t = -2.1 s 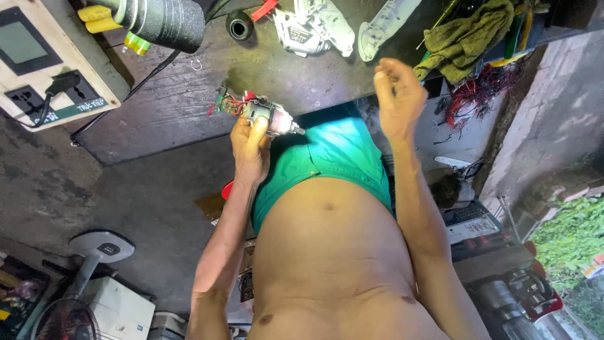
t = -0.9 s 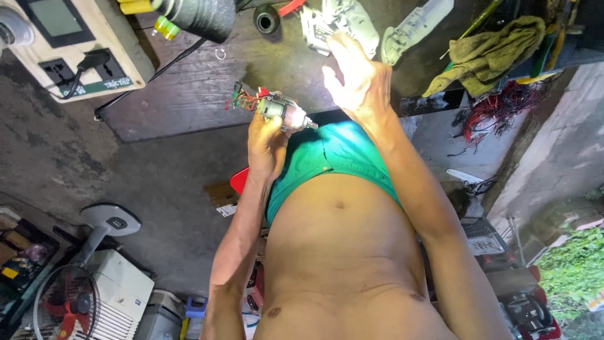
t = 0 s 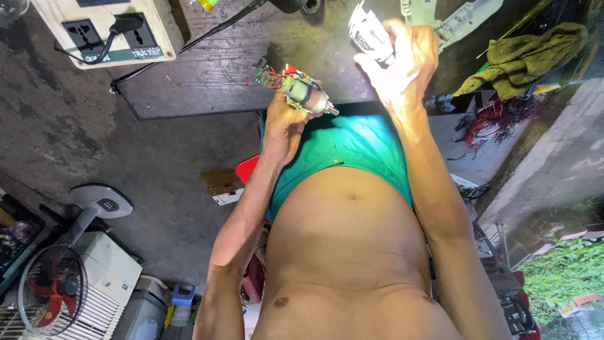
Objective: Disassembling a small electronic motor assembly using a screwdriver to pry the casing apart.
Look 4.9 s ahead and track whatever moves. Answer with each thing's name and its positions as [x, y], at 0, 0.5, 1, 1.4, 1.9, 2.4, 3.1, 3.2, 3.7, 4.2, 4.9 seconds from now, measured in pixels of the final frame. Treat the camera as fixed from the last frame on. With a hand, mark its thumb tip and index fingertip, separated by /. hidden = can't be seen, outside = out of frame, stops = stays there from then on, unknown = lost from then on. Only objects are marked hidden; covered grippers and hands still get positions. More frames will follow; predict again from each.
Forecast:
small motor assembly with wires and circuit board: [303, 93] [291, 94] [291, 95] [292, 96] [293, 95] [303, 95] [319, 83] [319, 84] [309, 85] [318, 90] [325, 94]
white plastic motor casing half: [371, 36] [361, 46] [365, 43] [360, 49] [360, 53] [385, 53] [378, 60] [373, 60] [380, 72] [344, 84] [348, 85]
left hand: [301, 118]/[306, 82] [290, 118]/[294, 83] [291, 116]/[295, 85] [290, 118]/[295, 84] [290, 115]/[296, 84] [305, 115]/[307, 84] [323, 103]/[329, 74] [324, 102]/[328, 75] [298, 96]/[307, 63] [324, 117]/[314, 75] [333, 117]/[332, 80]
right hand: [356, 56]/[385, 25] [354, 73]/[355, 63] [362, 63]/[369, 52] [357, 71]/[364, 63] [360, 73]/[364, 62] [373, 74]/[381, 70] [369, 76]/[381, 79] [369, 76]/[376, 69] [390, 97]/[390, 77] [352, 102]/[358, 81] [368, 111]/[360, 87]

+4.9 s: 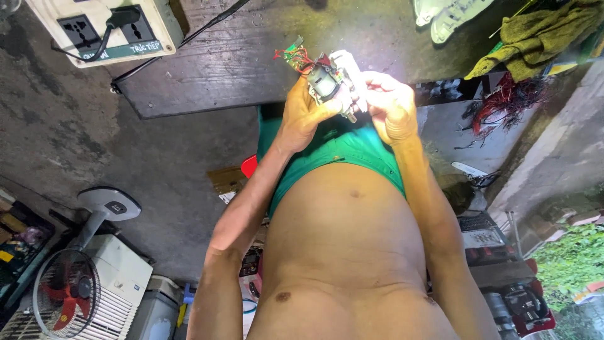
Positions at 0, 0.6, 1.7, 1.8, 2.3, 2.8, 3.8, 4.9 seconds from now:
small motor assembly with wires and circuit board: [327, 85] [321, 82] [320, 77] [321, 75] [332, 69] [342, 75] [345, 77] [340, 81]
white plastic motor casing half: [350, 76] [339, 58] [381, 41] [367, 46] [344, 73] [353, 80] [353, 80] [348, 86]
left hand: [336, 109]/[334, 71] [328, 106]/[327, 63] [323, 89]/[319, 62] [327, 85]/[319, 55] [347, 100]/[330, 44] [362, 105]/[353, 60] [379, 101]/[352, 59] [365, 104]/[351, 63]
right hand: [372, 102]/[362, 77] [361, 79]/[361, 62] [393, 81]/[404, 56] [382, 91]/[394, 59] [355, 103]/[365, 89] [341, 105]/[370, 71] [355, 92]/[365, 67] [346, 111]/[362, 77]

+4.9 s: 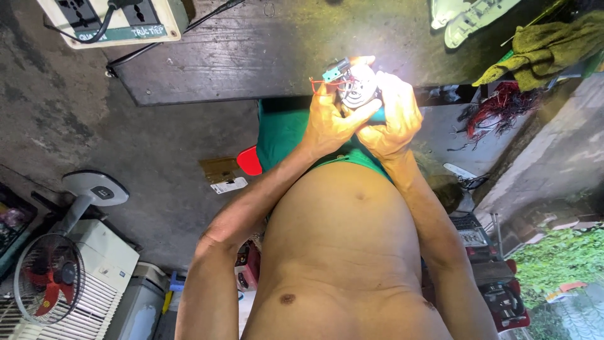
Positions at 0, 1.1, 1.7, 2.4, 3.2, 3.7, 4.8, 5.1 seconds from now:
small motor assembly with wires and circuit board: [352, 83] [335, 101] [337, 103] [330, 108] [342, 95] [388, 91] [390, 101] [374, 98]
white plastic motor casing half: [360, 89] [336, 112] [336, 114] [331, 117] [345, 102] [386, 98] [387, 107] [370, 105]
left hand: [375, 109]/[365, 66] [339, 133]/[327, 73] [343, 135]/[327, 81] [345, 136]/[325, 91] [363, 125]/[354, 85] [398, 124]/[385, 83] [390, 129]/[375, 106] [371, 124]/[366, 90]
right hand: [355, 115]/[376, 82] [346, 128]/[368, 96] [346, 130]/[366, 96] [358, 121]/[365, 105] [350, 118]/[361, 97] [388, 104]/[383, 89] [378, 121]/[377, 82] [379, 123]/[374, 84]

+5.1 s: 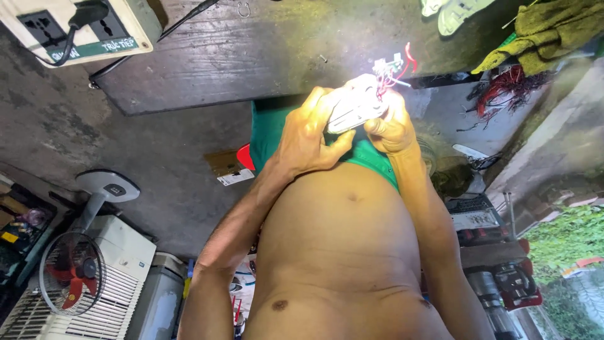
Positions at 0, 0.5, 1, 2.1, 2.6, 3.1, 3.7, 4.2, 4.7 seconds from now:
small motor assembly with wires and circuit board: [361, 102] [361, 106] [359, 104] [261, 85] [271, 112] [292, 109] [324, 127] [328, 132] [319, 126]
white plastic motor casing half: [357, 110] [357, 112] [355, 109] [267, 91] [276, 110] [298, 113] [327, 132] [331, 136] [322, 131]
black round nose cap: hidden hidden hidden hidden hidden [338, 13] [355, 109] [378, 105] [367, 106]
left hand: [357, 130]/[350, 95] [366, 133]/[348, 104] [362, 129]/[350, 95] [257, 89]/[250, 64] [282, 126]/[274, 91] [310, 124]/[300, 94] [337, 142]/[325, 119] [340, 155]/[334, 133] [337, 153]/[320, 119]
right hand: [368, 127]/[363, 85] [366, 128]/[359, 87] [371, 104]/[372, 86] [334, 141]/[334, 107] [330, 41]/outside [322, 32]/outside [373, 111]/[358, 89] [398, 98]/[374, 84] [389, 99]/[370, 84]

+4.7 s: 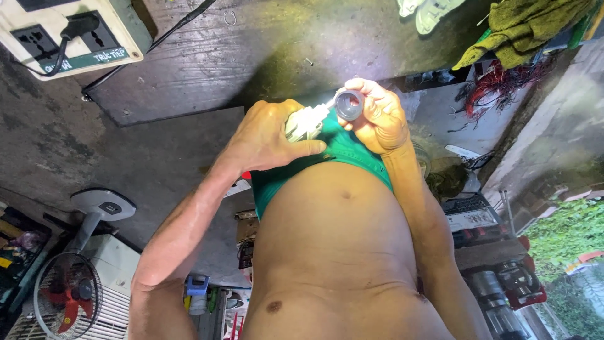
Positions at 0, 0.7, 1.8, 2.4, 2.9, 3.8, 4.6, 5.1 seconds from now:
small motor assembly with wires and circuit board: [303, 125] [309, 129] [306, 129] [305, 134] [308, 140] [333, 123] stops
white plastic motor casing half: [307, 129] [312, 133] [310, 136] [309, 141] [312, 146] [335, 130] stops
black round nose cap: [349, 105] [346, 107] [328, 124] [325, 129] [329, 135] [349, 118] [351, 116] [354, 117]
left hand: [322, 150]/[304, 119] [318, 155]/[305, 121] [308, 154]/[299, 123] [309, 154]/[297, 131] [311, 159]/[300, 135] [333, 134]/[322, 114] [328, 145]/[315, 131] [330, 145]/[321, 126]
right hand: [370, 96]/[352, 84] [368, 98]/[350, 87] [329, 142]/[323, 110] [320, 146]/[317, 116] [322, 151]/[319, 121] [357, 74]/[347, 117] [353, 92]/[346, 109] [348, 88]/[341, 113]

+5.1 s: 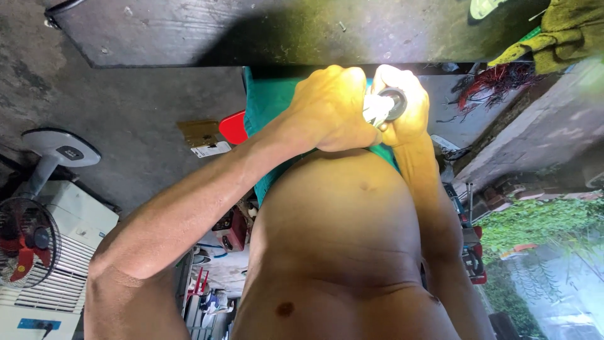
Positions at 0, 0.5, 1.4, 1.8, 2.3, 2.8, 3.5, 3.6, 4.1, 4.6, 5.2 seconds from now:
white plastic motor casing half: [377, 114] [377, 116] [367, 122] [367, 123] [369, 121] [369, 120] [373, 109] stops
black round nose cap: [393, 103] [394, 104] [384, 111] [385, 112] [386, 110] [385, 110] [383, 99] [385, 100] [379, 104] stops
left hand: [367, 135]/[354, 109] [365, 134]/[354, 110] [365, 141]/[350, 113] [369, 141]/[354, 110] [371, 139]/[355, 100] [371, 139]/[355, 104] [359, 107]/[359, 85] [361, 97]/[360, 85] [359, 96]/[357, 93] [353, 94]/[353, 93] [362, 96]/[361, 86]
right hand: [392, 67]/[377, 96] [393, 66]/[377, 91] [395, 91]/[380, 96] [400, 95]/[385, 97] [394, 94]/[385, 96] [394, 95]/[384, 96] [394, 86]/[386, 84] [394, 80]/[381, 80] [392, 92]/[377, 90] [384, 89]/[376, 99] [387, 86]/[377, 95]

